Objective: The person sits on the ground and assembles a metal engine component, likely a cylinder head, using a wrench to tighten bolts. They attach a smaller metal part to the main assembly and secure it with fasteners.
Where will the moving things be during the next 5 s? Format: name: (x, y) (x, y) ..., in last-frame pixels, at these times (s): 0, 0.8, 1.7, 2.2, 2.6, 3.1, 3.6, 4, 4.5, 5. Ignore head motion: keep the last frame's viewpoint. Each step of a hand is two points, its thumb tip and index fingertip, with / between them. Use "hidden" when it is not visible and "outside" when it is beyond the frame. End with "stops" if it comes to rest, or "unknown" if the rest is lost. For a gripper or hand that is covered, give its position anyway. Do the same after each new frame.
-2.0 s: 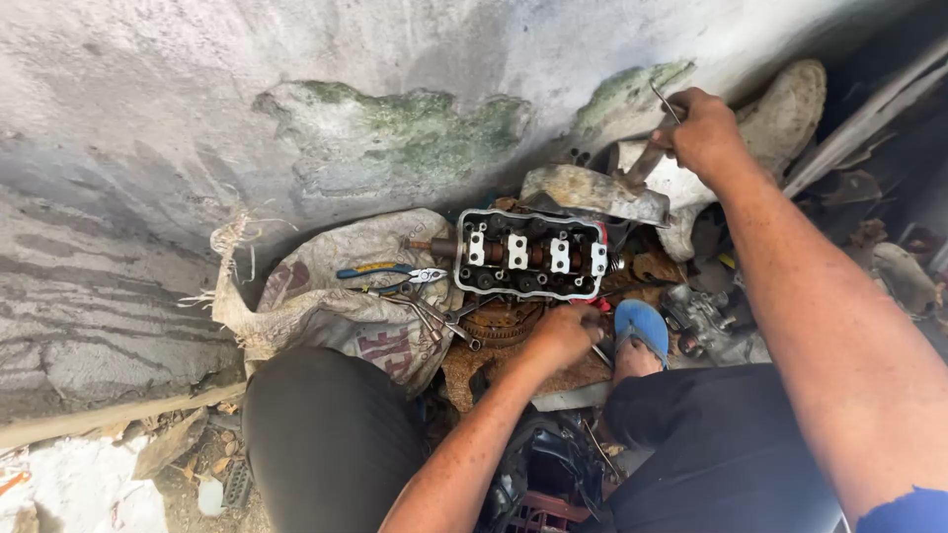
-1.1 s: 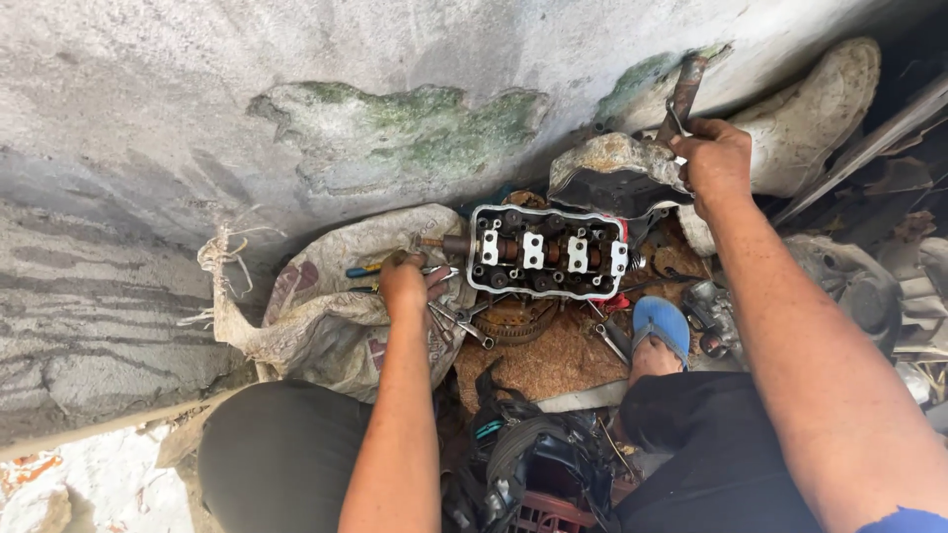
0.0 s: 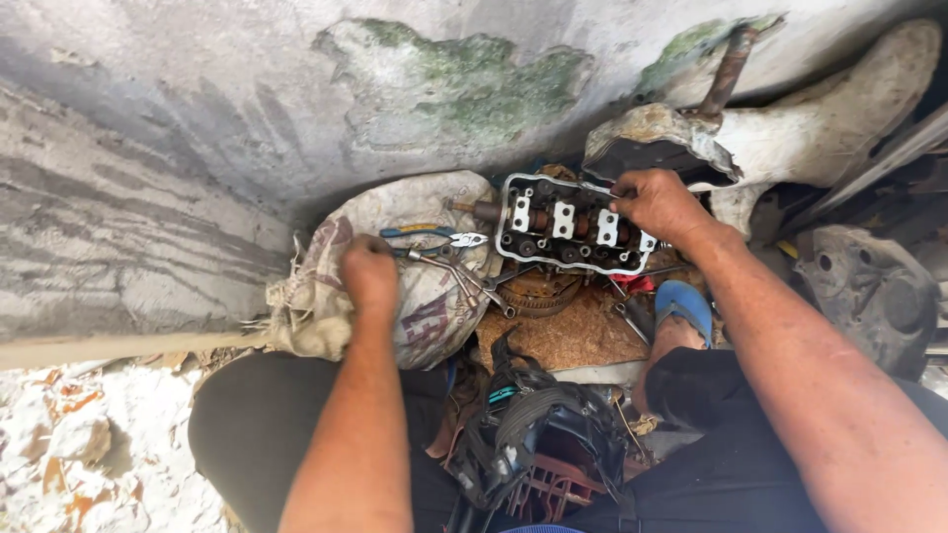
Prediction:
small silver combination wrench: (598, 188) (607, 246) (638, 278) (620, 311) hidden hidden hidden hidden hidden hidden
gray metal intake manifold with throttle body: (777, 297) (777, 297) (777, 297) (777, 297) (777, 297) (777, 297) (777, 297) (777, 297) (934, 282) outside
dark gray molded engine cover: (868, 293) (868, 293) (868, 293) (868, 293) (868, 293) (875, 288) (864, 256) outside outside outside
left hand: (372, 245)/(386, 246) (450, 265)/(449, 255) (523, 295)/(519, 294) (516, 285)/(501, 290) (475, 284)/(474, 284) (478, 297)/(470, 280) (478, 295)/(475, 279) (489, 289)/(489, 283) stops
right hand: (611, 204)/(612, 196) (624, 255)/(624, 251) (654, 297)/(655, 300) (611, 344)/(618, 349) (715, 283)/(713, 291) (881, 370)/(874, 377) (916, 334)/(895, 318) outside (847, 377)/(829, 391) (894, 323)/(876, 350)

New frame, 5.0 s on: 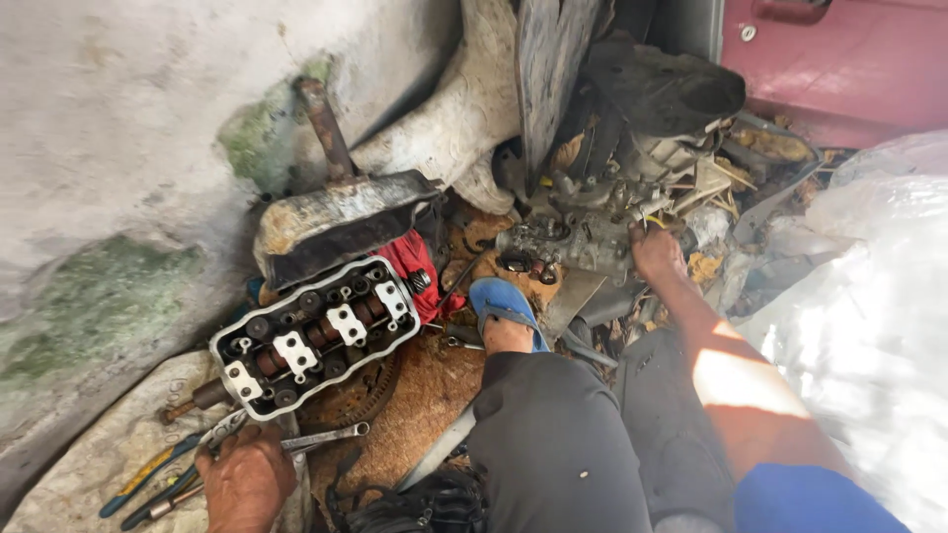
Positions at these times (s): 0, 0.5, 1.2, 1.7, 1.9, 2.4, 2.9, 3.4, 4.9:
small silver combination wrench: hidden hidden hidden hidden (410, 263) (428, 388) (396, 418) (367, 439) (386, 264)
gray metal intake manifold with throttle body: (590, 234) (602, 223) (570, 243) (517, 277) (390, 333) (315, 390) (307, 371) (307, 363) (329, 366)
left hand: (280, 456)/(277, 442) (265, 458)/(286, 444) (416, 444)/(412, 430) (331, 434)/(426, 407) (254, 503)/(313, 471) (144, 481)/(156, 461) (113, 437)/(130, 402) (89, 413)/(138, 432) (131, 407)/(59, 397)
right hand: (636, 224)/(639, 254) (655, 229)/(645, 191) unknown

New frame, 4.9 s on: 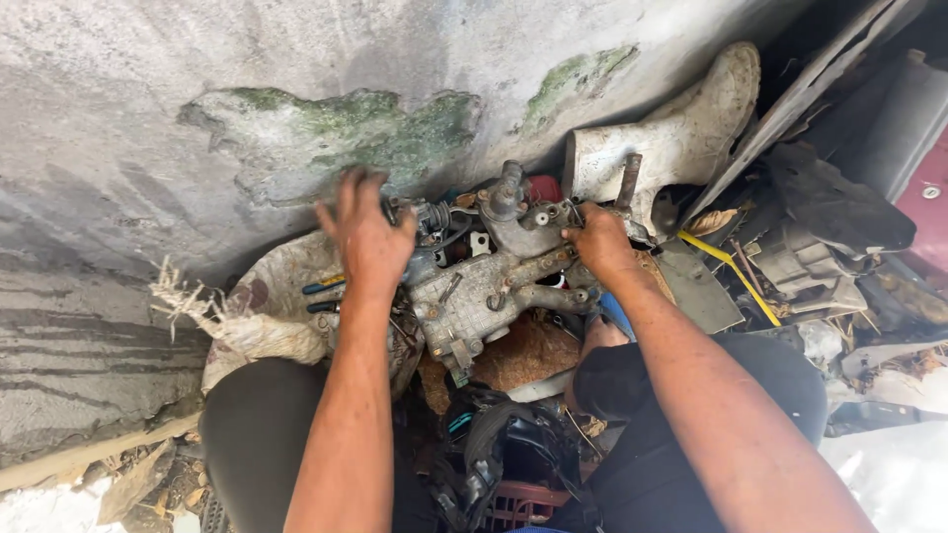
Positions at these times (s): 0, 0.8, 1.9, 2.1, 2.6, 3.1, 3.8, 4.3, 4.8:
small silver combination wrench: (576, 216) (571, 178) (542, 245) (537, 245) (533, 250) (531, 244) (538, 239) (543, 236) (563, 238)
gray metal intake manifold with throttle body: (489, 274) (489, 257) (483, 253) (479, 252) (488, 250) (477, 231) (478, 227) stops
left hand: (405, 213)/(379, 180) (399, 236)/(384, 252) (404, 215)/(349, 203) (407, 216)/(344, 202) (425, 200)/(380, 185) (535, 276)/(504, 218) stops
right hand: (563, 233)/(572, 221) (564, 199)/(573, 184) (551, 253)/(549, 251) (546, 254)/(545, 256) (539, 259)/(534, 245) (547, 262)/(542, 256) (553, 255)/(547, 247) (565, 240)/(576, 223) (642, 199)/(629, 199)

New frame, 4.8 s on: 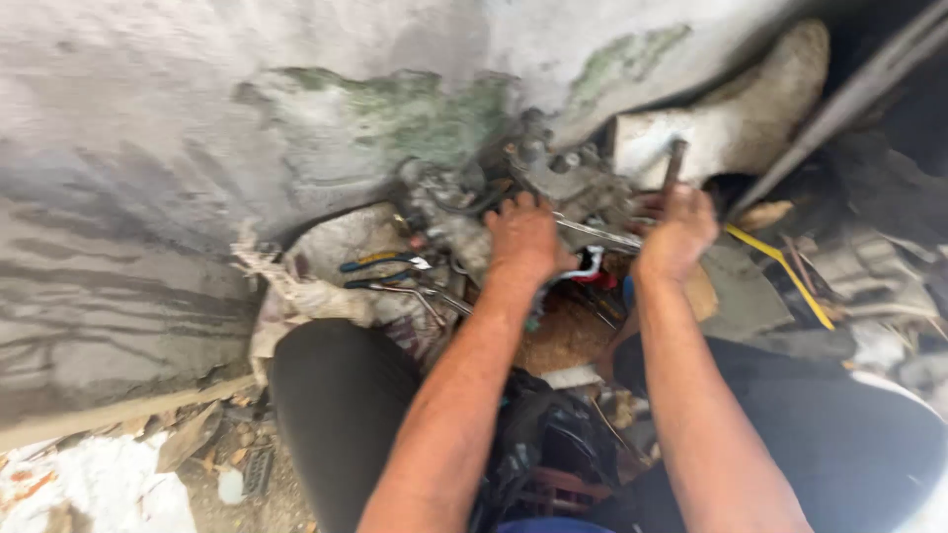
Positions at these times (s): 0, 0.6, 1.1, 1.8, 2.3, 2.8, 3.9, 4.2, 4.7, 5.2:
small silver combination wrench: (597, 232) (581, 245) (654, 212) (610, 222) (608, 222) (603, 226) (611, 218) (629, 216) (657, 183) (681, 167)
gray metal intake manifold with throttle body: (511, 215) (517, 216) (523, 215) (530, 219) (524, 218) (525, 224) (523, 223) (528, 218) stops
left hand: (570, 267)/(540, 216) (576, 267)/(538, 213) (574, 247)/(546, 215) (559, 242)/(550, 219) (563, 248)/(537, 214) (556, 237)/(557, 228) (557, 225)/(557, 222) (557, 226)/(558, 221) (560, 228)/(557, 225) (560, 238)/(554, 234)
right hand: (683, 194)/(668, 194) (631, 254)/(627, 252) (684, 230)/(678, 233) (642, 232)/(639, 233) (635, 231)/(636, 229) (623, 246)/(623, 241) (634, 238)/(631, 240) (647, 225)/(642, 224) (652, 216)/(655, 200) (665, 181)/(659, 174)

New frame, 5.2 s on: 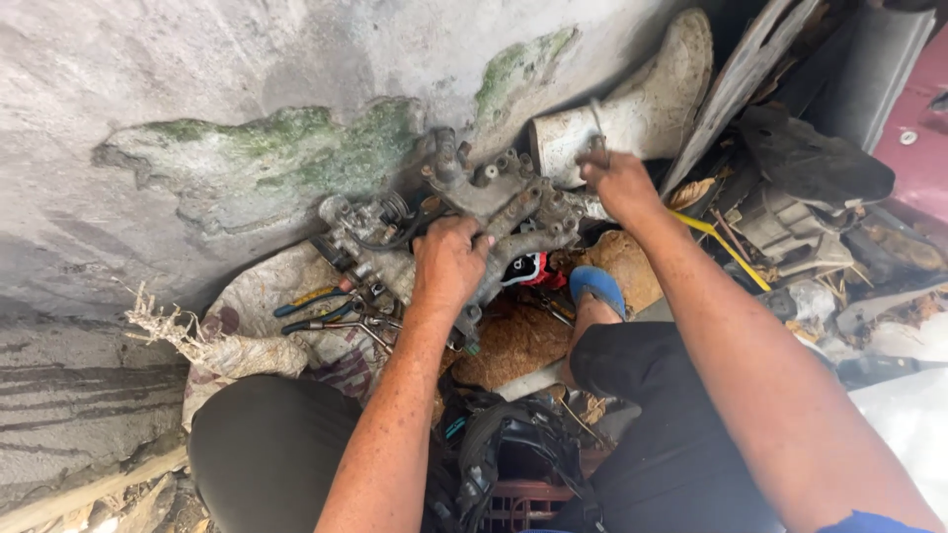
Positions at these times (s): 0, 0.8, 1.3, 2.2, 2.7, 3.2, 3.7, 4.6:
small silver combination wrench: (595, 155) (594, 175) (613, 183) (727, 138) (692, 82) (702, 57) (672, 48) (628, 54)
gray metal intake manifold with throttle body: (456, 222) (467, 245) (458, 257) (476, 222) (475, 209) (484, 192) (493, 200) (506, 198)
left hand: (489, 241)/(484, 238) (410, 250)/(374, 230) (324, 275)/(359, 276) (342, 286)/(369, 264) (341, 272)/(364, 274) (385, 254)/(365, 261) (399, 272)/(359, 265) (404, 247)/(417, 206)
right hand: (583, 171)/(578, 165) (555, 206)/(556, 210) (570, 212)/(566, 210) (632, 152)/(631, 153) (623, 121)/(606, 109) (626, 100)/(615, 113) (604, 95)/(604, 103) (580, 88)/(584, 117)

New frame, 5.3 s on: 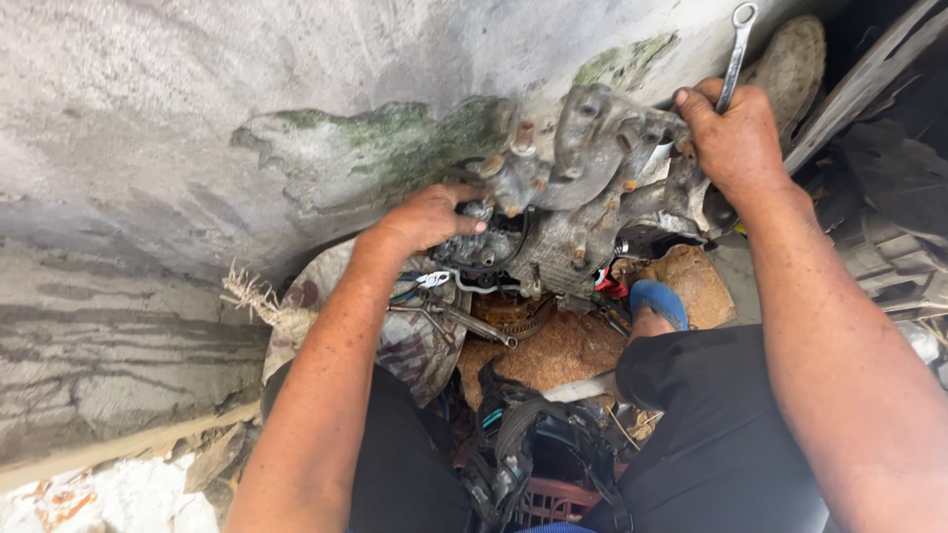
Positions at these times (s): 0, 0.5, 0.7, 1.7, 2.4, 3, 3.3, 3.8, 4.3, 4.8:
small silver combination wrench: (735, 62) (710, 75) (720, 121) (779, 109) (766, 78) (768, 53) (741, 89) (766, 131) (778, 196) (782, 197)
gray metal intake manifold with throttle body: (575, 204) (560, 200) (549, 217) (565, 219) (544, 212) (548, 203) (564, 220) (565, 232) (578, 255) (574, 254)
left hand: (483, 230)/(486, 198) (464, 255)/(464, 222) (467, 258)/(464, 241) (483, 249)/(472, 218) (414, 204)/(406, 179) (412, 198)/(417, 184) (420, 221)/(421, 208) (422, 234)/(411, 226) (430, 250)/(423, 240) (434, 255)/(426, 260)
right hand: (678, 94)/(685, 127) (657, 115)/(649, 129) (648, 133)/(641, 126) (700, 133)/(690, 135) (699, 111)/(691, 115) (698, 98)/(693, 97) (695, 125)/(688, 118) (710, 161)/(714, 161) (723, 204)/(707, 209) (723, 217)/(697, 223)

